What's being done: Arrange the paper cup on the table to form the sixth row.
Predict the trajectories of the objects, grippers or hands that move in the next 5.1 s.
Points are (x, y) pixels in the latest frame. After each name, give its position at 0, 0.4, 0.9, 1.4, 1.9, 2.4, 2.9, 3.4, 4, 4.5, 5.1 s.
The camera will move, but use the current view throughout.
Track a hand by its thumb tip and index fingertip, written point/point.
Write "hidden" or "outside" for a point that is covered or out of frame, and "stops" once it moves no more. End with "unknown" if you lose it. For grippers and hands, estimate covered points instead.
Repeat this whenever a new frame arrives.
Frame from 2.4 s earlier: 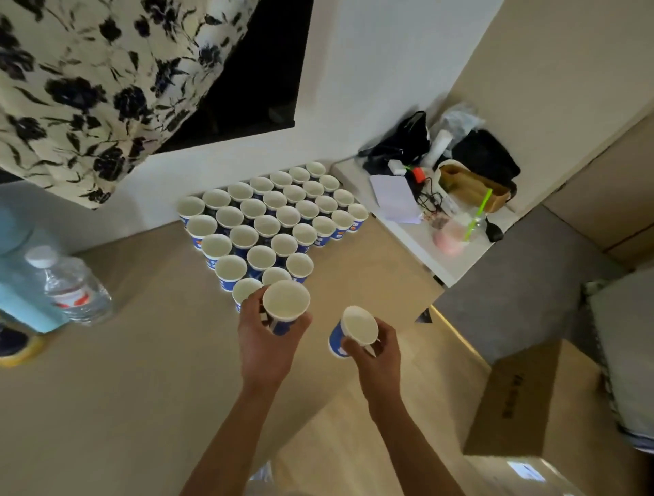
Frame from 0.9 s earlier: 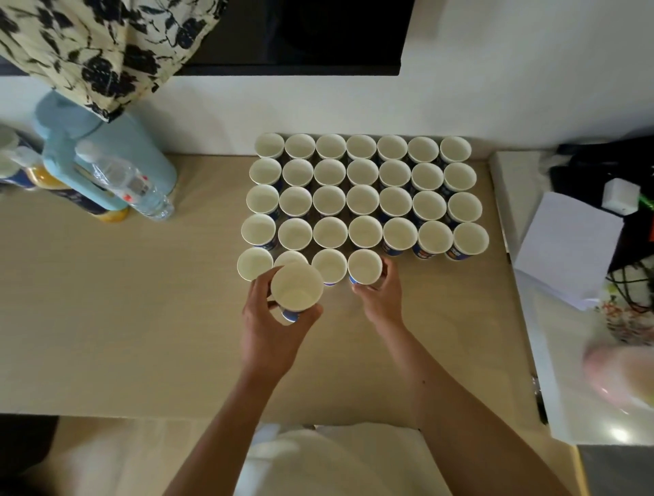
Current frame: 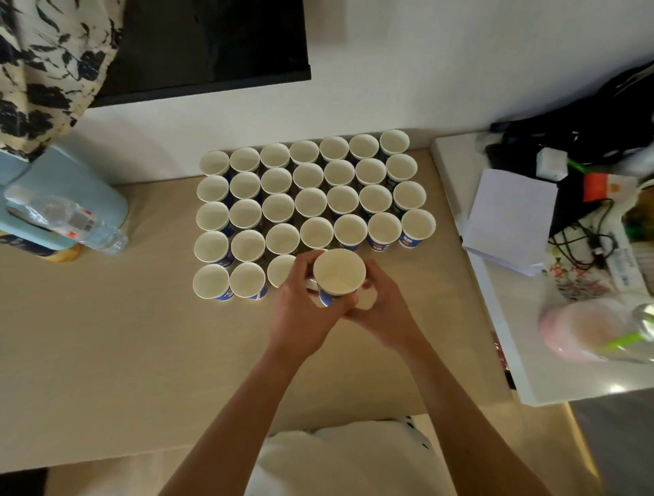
blue and white paper cup: (338, 275) (361, 270) (354, 266) stops
left hand: (353, 296)/(325, 254) (336, 307)/(301, 266) (321, 309)/(290, 275) (303, 314)/(271, 284) (58, 389)/(12, 376) outside outside outside outside outside outside
right hand: (333, 308)/(343, 265) (348, 290)/(367, 272) (344, 284)/(360, 263) (360, 303)/(387, 276) (152, 349)/(170, 303) outside outside outside outside outside outside

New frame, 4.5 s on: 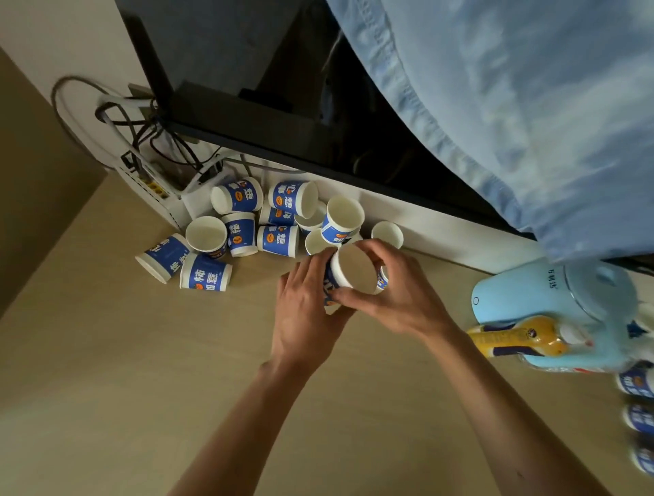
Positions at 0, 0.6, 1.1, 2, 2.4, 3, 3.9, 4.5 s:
blue and white paper cup: (350, 271) (266, 288) (374, 342) outside outside outside outside outside
blue and white paper cup: (342, 219) (345, 214) (480, 340) outside outside outside outside outside
left hand: (363, 299)/(338, 253) (292, 311)/(260, 275) (393, 366)/(365, 322) outside outside outside outside outside
right hand: (333, 294)/(346, 251) (322, 223)/(356, 213) (437, 346)/(488, 329) outside outside outside outside outside

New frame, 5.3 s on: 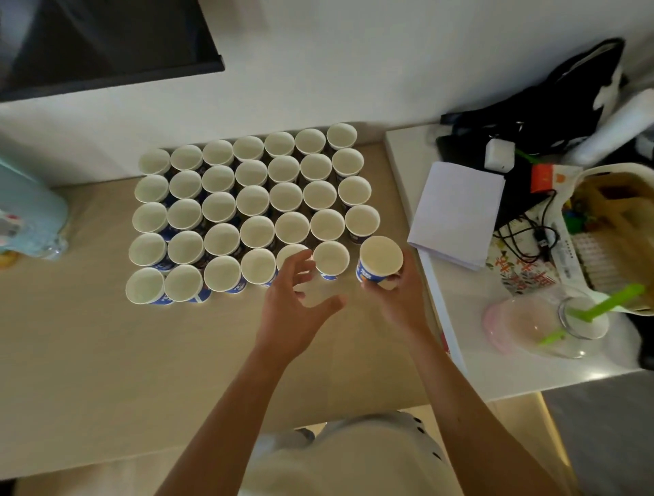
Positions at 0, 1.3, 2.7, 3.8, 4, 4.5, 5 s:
blue and white paper cup: (379, 260) (365, 257) stops
left hand: (346, 299)/(312, 253) (205, 319)/(168, 290) outside outside outside outside outside
right hand: (362, 281)/(383, 254) (276, 299)/(297, 259) outside outside outside outside outside

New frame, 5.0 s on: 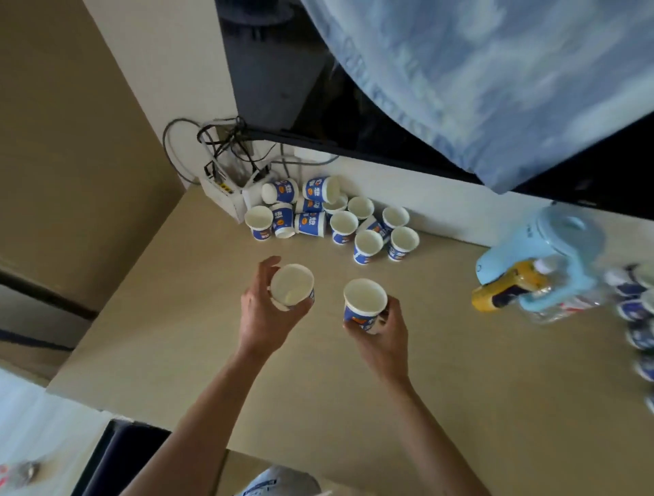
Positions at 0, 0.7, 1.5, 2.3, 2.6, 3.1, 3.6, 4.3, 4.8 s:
blue and white paper cup: (364, 303) outside outside outside outside outside stops
blue and white paper cup: (292, 286) outside outside outside outside outside outside outside outside
left hand: (313, 301)/(282, 261) outside/(644, 431) outside outside outside outside outside outside outside
right hand: (346, 323)/(370, 299) outside outside outside outside outside outside outside outside

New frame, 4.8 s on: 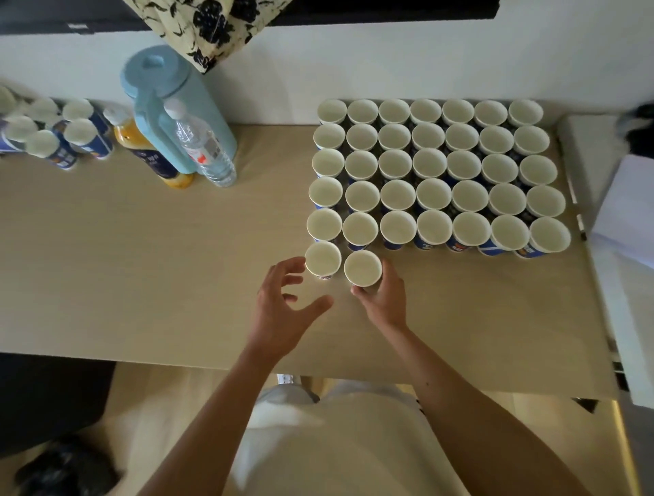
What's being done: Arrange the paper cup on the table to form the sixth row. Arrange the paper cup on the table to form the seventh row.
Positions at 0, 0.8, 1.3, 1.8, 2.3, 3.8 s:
blue and white paper cup: (49, 148) (49, 148) (49, 148) (49, 148) (49, 148) (31, 184)
left hand: (332, 299)/(306, 261) (332, 294)/(305, 263) (168, 324)/(154, 297) outside outside outside
right hand: (351, 287)/(369, 264) (382, 289)/(406, 254) (225, 276)/(244, 240) (41, 330)/(66, 290) (4, 249)/(24, 222) outside

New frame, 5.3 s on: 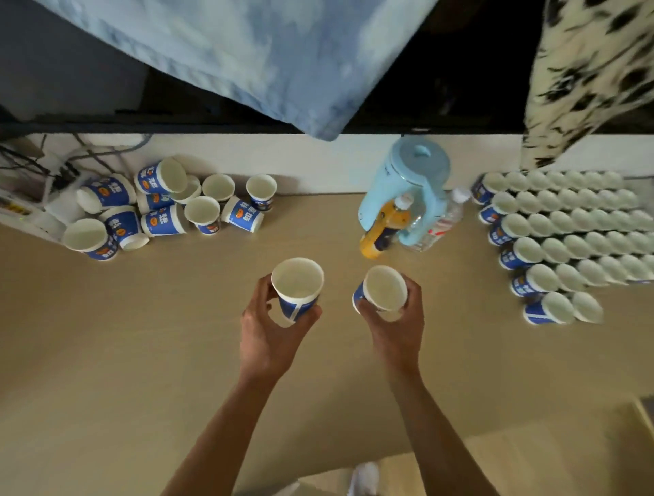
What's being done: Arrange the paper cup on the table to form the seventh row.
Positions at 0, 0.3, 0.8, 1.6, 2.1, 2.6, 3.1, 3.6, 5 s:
blue and white paper cup: (297, 285) (433, 346) (633, 398) (624, 310) (640, 304) (650, 314) (649, 311) outside (628, 296)
blue and white paper cup: (381, 290) (543, 387) outside outside (637, 308) (627, 301) stops
left hand: (318, 310)/(291, 280) (467, 386)/(443, 346) outside outside outside outside outside outside outside
right hand: (356, 301)/(390, 277) (508, 392)/(536, 358) outside outside (611, 325)/(617, 303) (597, 319)/(611, 296) (615, 319)/(615, 295) outside (651, 316)/(650, 286)

